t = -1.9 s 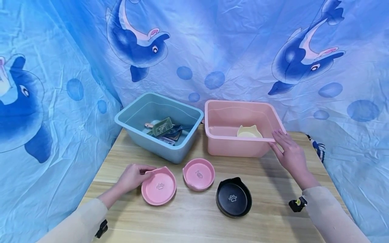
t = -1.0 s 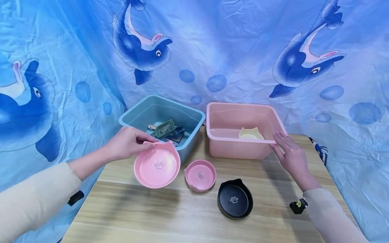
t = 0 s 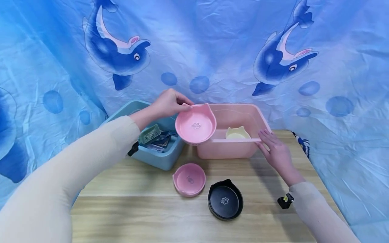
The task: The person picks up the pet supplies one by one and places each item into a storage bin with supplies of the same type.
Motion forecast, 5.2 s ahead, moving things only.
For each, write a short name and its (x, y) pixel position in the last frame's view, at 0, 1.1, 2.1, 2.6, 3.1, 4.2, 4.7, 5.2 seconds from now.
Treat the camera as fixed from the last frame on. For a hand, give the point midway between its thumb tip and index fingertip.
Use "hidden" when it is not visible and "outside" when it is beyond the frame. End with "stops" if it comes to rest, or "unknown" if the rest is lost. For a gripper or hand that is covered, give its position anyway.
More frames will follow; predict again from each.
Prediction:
pink cat-ear pet bowl with paw print: (196, 125) (214, 124) (211, 128) (215, 129) (211, 132) (207, 134) stops
left hand: (189, 107) (210, 110) (210, 116) (214, 117) (212, 121) (208, 110) (179, 121) (158, 145)

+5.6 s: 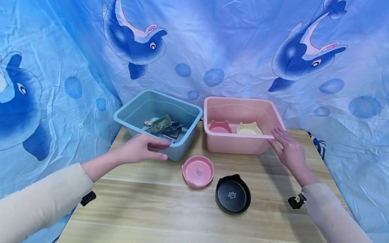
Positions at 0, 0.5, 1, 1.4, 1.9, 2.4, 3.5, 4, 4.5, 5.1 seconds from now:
pink cat-ear pet bowl with fish print: (198, 171) (198, 171) (198, 171) (198, 171) (198, 171) (198, 172) (199, 177) (199, 178) (201, 178) (211, 172)
left hand: (164, 153) (167, 165) (177, 168) (192, 167) (206, 161) (207, 159) (204, 165) (204, 165) (204, 163) (211, 154)

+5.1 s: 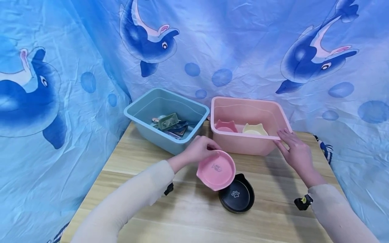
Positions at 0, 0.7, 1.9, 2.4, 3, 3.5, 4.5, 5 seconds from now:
pink cat-ear pet bowl with fish print: (216, 169) (237, 130) (237, 116) (235, 119) (232, 122) (230, 122) (231, 125) (231, 125)
left hand: (217, 152) (234, 112) (236, 102) (233, 106) (230, 110) (227, 110) (231, 105) (223, 104)

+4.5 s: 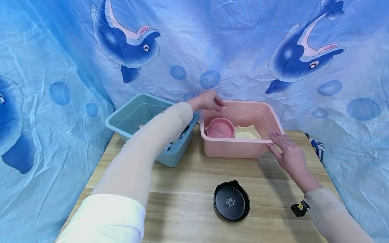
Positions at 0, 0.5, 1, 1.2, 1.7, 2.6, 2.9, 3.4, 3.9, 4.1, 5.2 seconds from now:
left hand: (220, 108) (211, 108) (180, 119) (170, 122) (156, 130) (147, 139) (149, 143) stops
right hand: (267, 141) (267, 141) (267, 141) (268, 142) (268, 141) (267, 141) (268, 141) (269, 141) (270, 146) (265, 152) (241, 183)

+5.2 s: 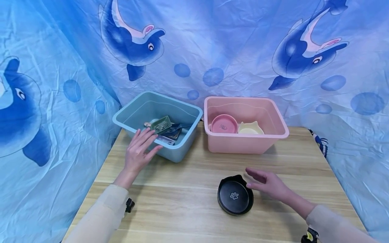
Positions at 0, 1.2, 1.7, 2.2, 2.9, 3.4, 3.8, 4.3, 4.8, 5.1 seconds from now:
black cat-ear pet bowl with paw print: (235, 196) (235, 195) (236, 190) (242, 168) (253, 140) (251, 120) (249, 116) (250, 120) (249, 127) (250, 128)
right hand: (245, 178) (235, 180) (235, 175) (243, 149) (255, 121) (253, 103) (251, 99) (251, 105) (249, 115) (249, 116)

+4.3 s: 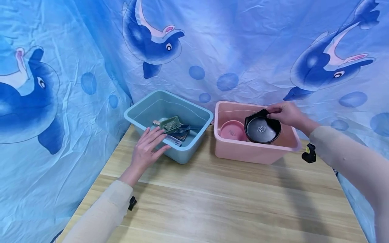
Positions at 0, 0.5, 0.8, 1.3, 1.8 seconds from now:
black cat-ear pet bowl with paw print: (263, 128) (261, 136) (262, 136) (263, 139) (261, 140)
right hand: (265, 113) (261, 123) stops

